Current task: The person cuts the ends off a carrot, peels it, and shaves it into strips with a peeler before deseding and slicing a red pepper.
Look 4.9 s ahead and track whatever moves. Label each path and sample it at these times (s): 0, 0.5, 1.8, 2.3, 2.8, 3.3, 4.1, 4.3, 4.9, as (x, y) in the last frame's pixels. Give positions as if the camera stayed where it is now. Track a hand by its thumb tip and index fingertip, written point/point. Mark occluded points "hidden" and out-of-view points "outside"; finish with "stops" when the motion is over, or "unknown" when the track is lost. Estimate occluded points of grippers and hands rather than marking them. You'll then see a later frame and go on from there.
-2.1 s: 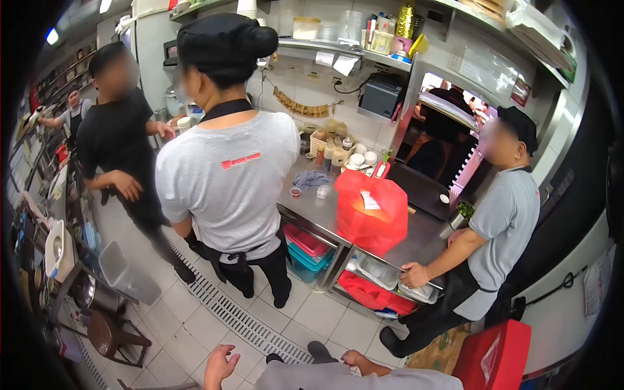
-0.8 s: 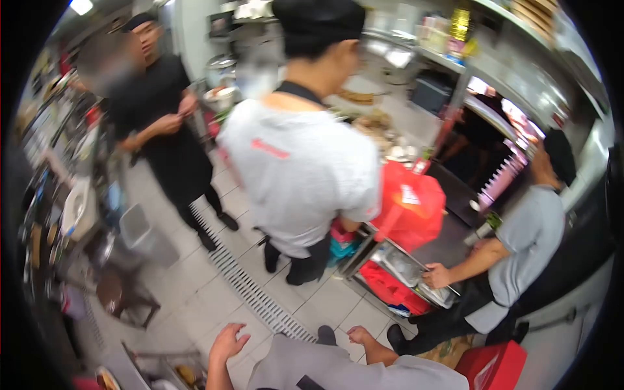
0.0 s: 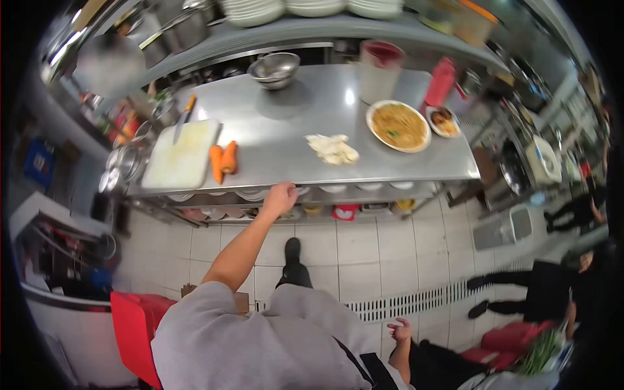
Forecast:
thick carrot with a narrow end: (230, 157) (226, 145) (150, 163) (161, 158) (165, 161) (168, 161) (166, 168) (168, 169) (167, 159)
knife with an orange handle: (183, 119) (183, 119) (182, 120) (164, 162) (158, 163) (165, 158) (153, 159) (154, 161) (157, 148)
left hand: (295, 189)/(292, 187) (237, 159)/(235, 146) (155, 172)/(155, 160) (165, 164)/(166, 154) (167, 165)/(169, 154) (169, 165)/(172, 150) (161, 170)/(160, 163) (161, 171)/(161, 164) (163, 161)/(162, 144)
right hand: (395, 326)/(397, 317) (310, 140)/(312, 137) (207, 111)/(205, 107) (170, 186)/(175, 182) (159, 188)/(162, 185) (175, 183)/(178, 182) (162, 187)/(166, 186) (160, 189)/(164, 189) (171, 183)/(176, 181)

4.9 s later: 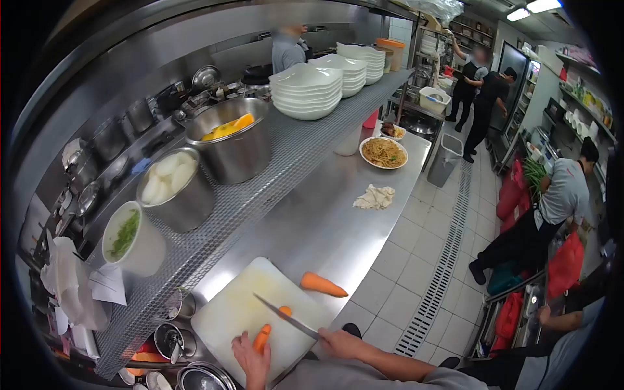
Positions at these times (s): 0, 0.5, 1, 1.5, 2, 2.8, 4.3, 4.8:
thick carrot with a narrow end: (261, 338) (260, 344) (259, 350) (259, 350) (260, 350) outside (269, 333) (259, 334)
knife with an orange handle: (297, 324) (360, 284) (341, 266) (313, 256) (316, 255) stops
peeler with a white handle: hidden hidden hidden hidden hidden hidden (300, 327) (274, 342)
left hand: (263, 344)/(245, 329) (285, 311)/(276, 289) (296, 303)/(286, 296) (179, 291)/(180, 291) (263, 341)/(244, 333) outside/(179, 389) (255, 325)/(271, 320) (247, 326)/(263, 322)
right hand: (322, 341)/(322, 335) (379, 298)/(379, 295) (354, 274)/(354, 268) (326, 261)/(325, 254) (326, 261)/(326, 249) (168, 359)/(170, 350) (312, 343)/(299, 333) (290, 349)/(281, 338)

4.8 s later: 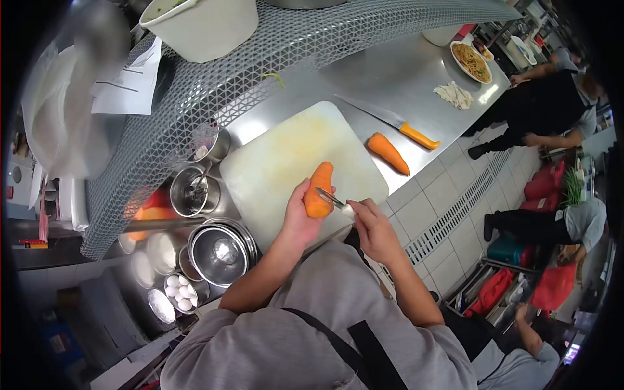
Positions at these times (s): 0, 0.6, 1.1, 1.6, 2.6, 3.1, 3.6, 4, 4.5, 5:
thick carrot with a narrow end: (319, 190) (313, 191) (285, 205) (298, 202) (289, 205) (293, 215) (291, 202) (298, 213) (290, 201) (293, 214)
peeler with a white handle: (338, 204) (323, 206) (325, 189) (307, 216) (298, 222) (319, 179) (303, 219) (320, 186) (301, 218) (316, 184)
left hand: (304, 177)/(324, 176) (298, 178)/(319, 178) (270, 197)/(291, 193) (283, 192)/(302, 190) (269, 193)/(294, 192) (274, 203)/(299, 202) (273, 193)/(297, 193) (283, 203)/(306, 204) (271, 193)/(295, 194) (277, 203)/(299, 204)
right hand: (355, 218)/(349, 200) (338, 219)/(329, 200) (333, 197)/(326, 194) (328, 233)/(313, 214) (315, 236)/(304, 219) (323, 188)/(318, 176) (322, 238)/(309, 217) (323, 191)/(319, 179) (319, 232)/(307, 214) (323, 190)/(317, 179)

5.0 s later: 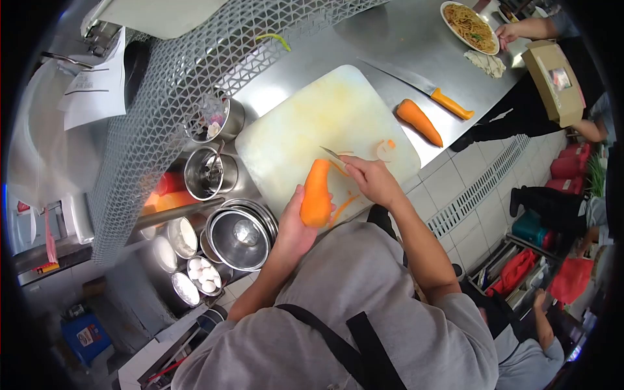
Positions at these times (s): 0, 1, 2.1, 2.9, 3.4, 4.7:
thick carrot with a narrow end: (316, 194) (314, 194) (305, 181) (303, 195) (305, 182) (305, 192)
peeler with a white handle: (341, 159) (341, 171) (323, 189) (339, 154) (316, 203) (325, 182)
left hand: (297, 183)/(323, 182) (298, 182)/(319, 182) (285, 173)/(310, 171) (282, 187)/(309, 185) (286, 173)/(309, 172) (291, 185)/(310, 181)
right hand: (349, 166)/(341, 152) (345, 178)/(349, 156) (336, 206)/(325, 187) (345, 160)/(339, 146) (334, 221)/(319, 200) (322, 196)/(324, 174)

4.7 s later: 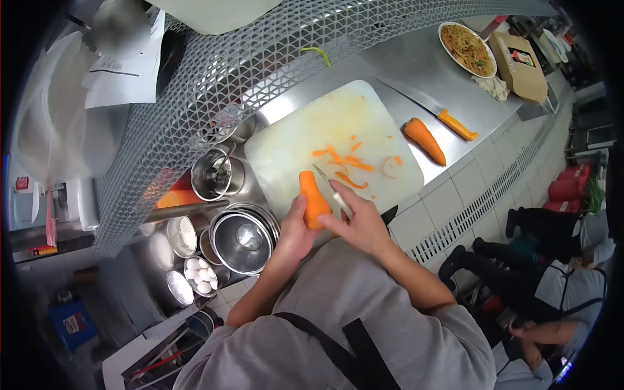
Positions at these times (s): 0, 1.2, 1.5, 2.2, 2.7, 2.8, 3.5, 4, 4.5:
thick carrot with a narrow end: (313, 201) (279, 183) (277, 210) (306, 194) (323, 196) (318, 203) (309, 209) (308, 201) (309, 212)
peeler with a white handle: (334, 192) (335, 211) (349, 167) (333, 197) (331, 220) (334, 194) (338, 163) (314, 225) (341, 164)
left hand: (300, 193)/(318, 190) (284, 193)/(266, 164) (270, 226)/(258, 203) (288, 183)/(317, 183) (301, 183)/(331, 186) (298, 191)/(326, 194) (292, 202)/(314, 193) (287, 188)/(314, 188) (288, 201)/(319, 204)
right hand: (331, 206)/(334, 184) (343, 218)/(336, 205) (350, 175)/(350, 158) (349, 212)/(338, 190) (350, 234)/(338, 217) (345, 208)/(337, 191) (329, 179)/(335, 157) (333, 242)/(320, 225) (344, 175)/(338, 167)

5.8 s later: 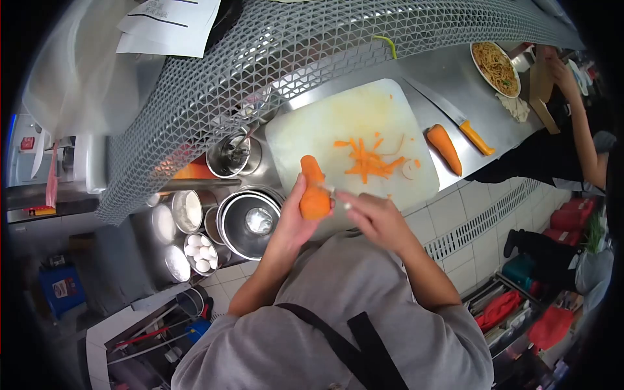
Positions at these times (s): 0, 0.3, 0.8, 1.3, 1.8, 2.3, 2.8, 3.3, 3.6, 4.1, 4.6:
thick carrot with a narrow end: (314, 188) (327, 190) (315, 191) (334, 203) (326, 192) (322, 201) (325, 191) (310, 194) (327, 210) (322, 211) (319, 209)
peeler with a white handle: (336, 196) (335, 211) (360, 182) (349, 169) (332, 219) (349, 162) (331, 215) (343, 204) (349, 175) (344, 198) (336, 214)
left hand: (295, 176)/(322, 172) (310, 173)/(339, 174) (299, 183)/(327, 177) (319, 193)/(344, 194) (310, 183)/(337, 184) (306, 194)/(331, 192) (301, 182)/(332, 183) (291, 191)/(320, 185) (308, 205)/(340, 196) (300, 204)/(336, 198) (298, 201)/(334, 200)
right hand: (349, 210)/(339, 189) (355, 230)/(342, 210) (360, 195)/(355, 176) (359, 183)/(351, 164) (353, 237)/(339, 218) (353, 166)/(346, 158) (350, 229)/(338, 211) (356, 211)/(346, 192) (361, 193)/(353, 175) (359, 211)/(350, 191) (356, 230)/(347, 210)

